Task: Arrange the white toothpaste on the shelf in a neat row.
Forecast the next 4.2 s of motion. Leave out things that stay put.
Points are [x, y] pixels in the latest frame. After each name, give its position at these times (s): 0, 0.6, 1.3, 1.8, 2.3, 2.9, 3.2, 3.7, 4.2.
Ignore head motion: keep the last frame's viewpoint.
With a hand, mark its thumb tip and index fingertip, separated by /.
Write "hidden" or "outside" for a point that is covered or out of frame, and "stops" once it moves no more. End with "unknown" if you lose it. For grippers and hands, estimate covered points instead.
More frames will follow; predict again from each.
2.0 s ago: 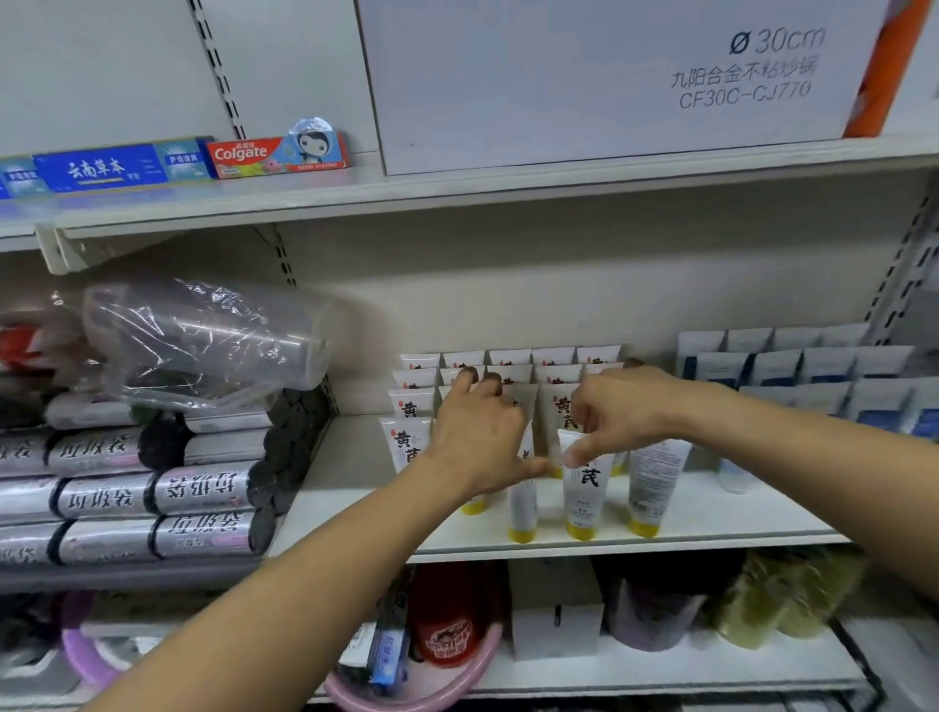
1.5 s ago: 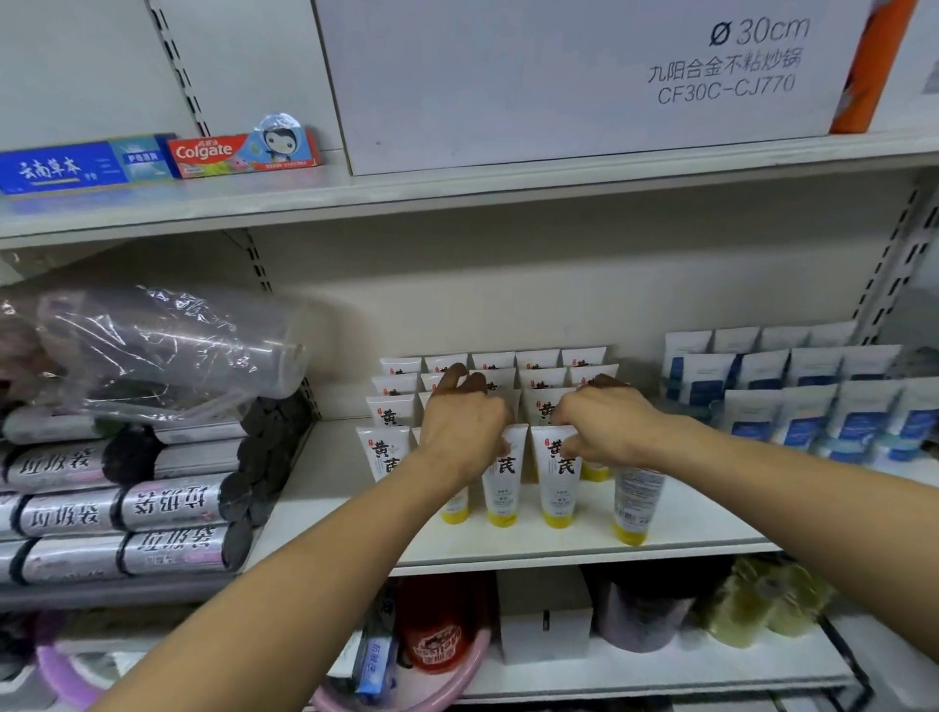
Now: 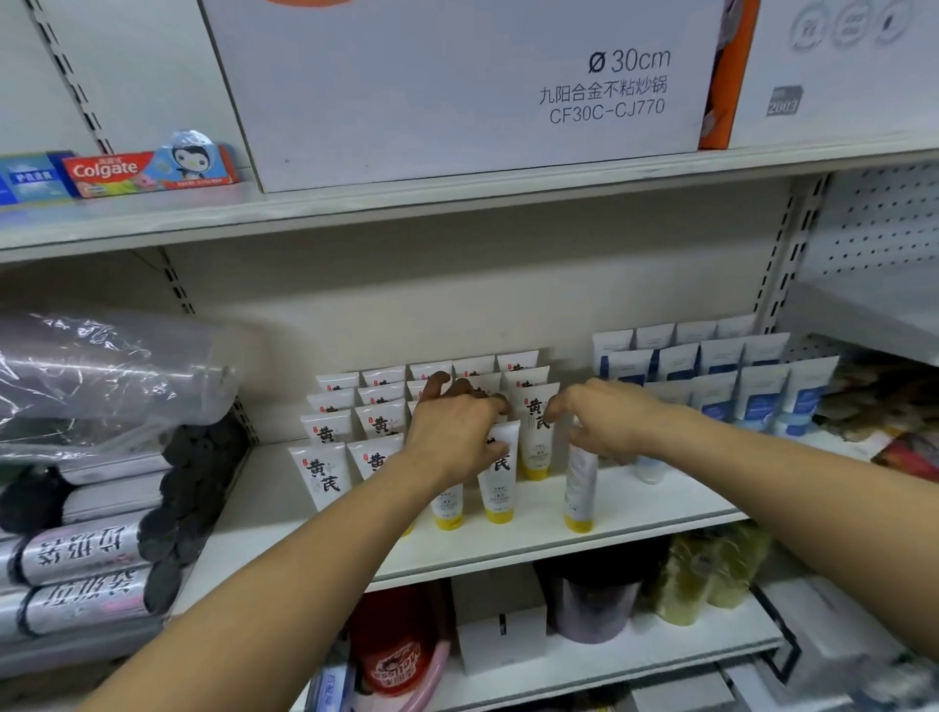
white tube with yellow cap: [581, 482] [563, 471] [553, 464] stops
left hand: [509, 434]/[507, 399] [503, 434]/[496, 419] [509, 435]/[498, 420] [511, 421]/[499, 391] [522, 507]/[519, 500] [517, 520]/[480, 503] [525, 509]/[492, 502] [521, 511]/[489, 500] [415, 537]/[387, 530]
right hand: [569, 430]/[544, 417] [562, 448]/[559, 434] [544, 430]/[549, 414] [544, 417]/[549, 384] [597, 499]/[612, 498] [548, 513]/[570, 470] [544, 507]/[563, 489] [546, 510]/[570, 482] [468, 528]/[481, 507]

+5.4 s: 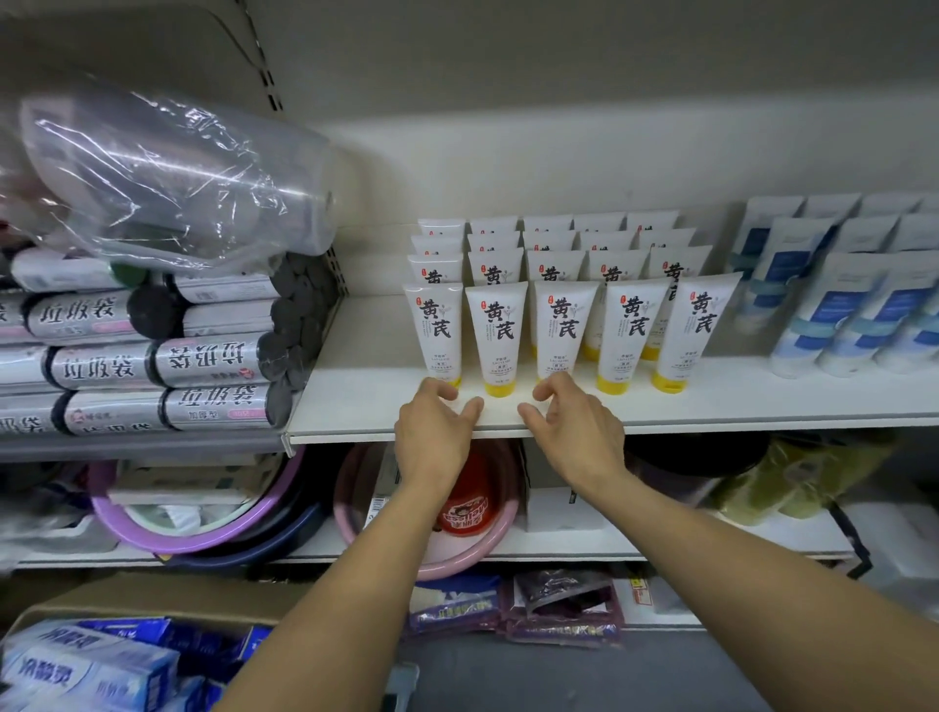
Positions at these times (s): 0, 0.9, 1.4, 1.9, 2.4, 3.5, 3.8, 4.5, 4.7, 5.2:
white tube with yellow cap: [439, 333] [438, 337] [438, 356] stops
left hand: [478, 396]/[450, 391] [464, 380]/[434, 375] [502, 423]/[483, 410] [733, 413]/[722, 405] [832, 364]/[772, 338] outside/[899, 379] outside/[923, 359] [933, 353]/[910, 354] [932, 353]/[907, 353] [930, 357]/[901, 371]
right hand: [525, 400]/[542, 392] [485, 380]/[515, 378] [554, 416]/[562, 393] [812, 398]/[808, 393] [873, 365]/[879, 353] outside outside outside outside outside

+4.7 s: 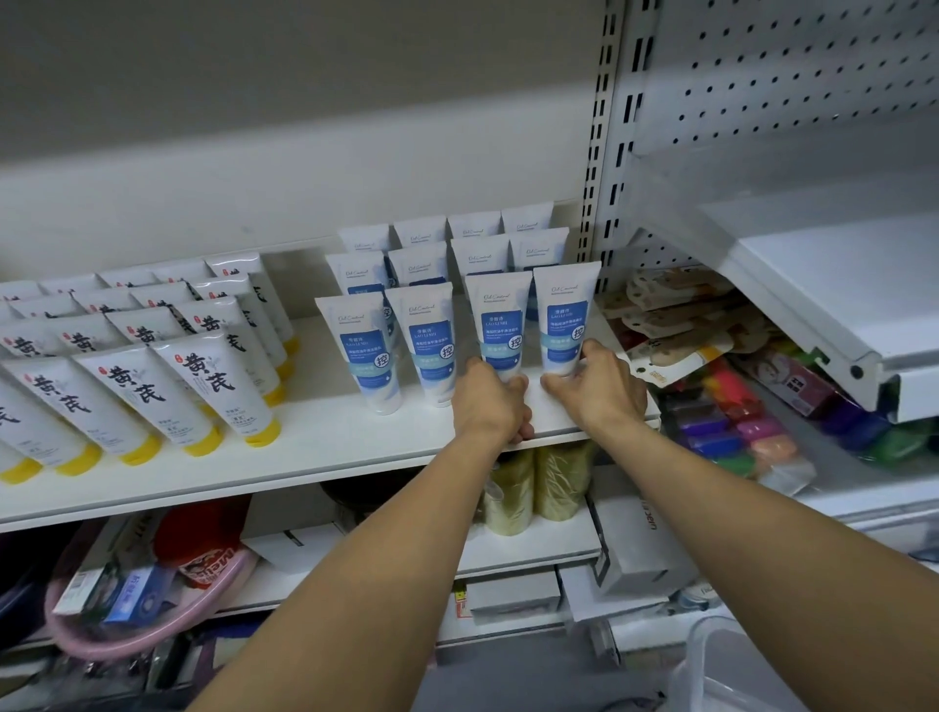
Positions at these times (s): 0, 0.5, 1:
left hand: [517, 373]/[503, 374] [519, 377]/[509, 390] [505, 428]/[490, 415]
right hand: [544, 373]/[570, 359] [544, 380]/[571, 365] [572, 413]/[579, 382]

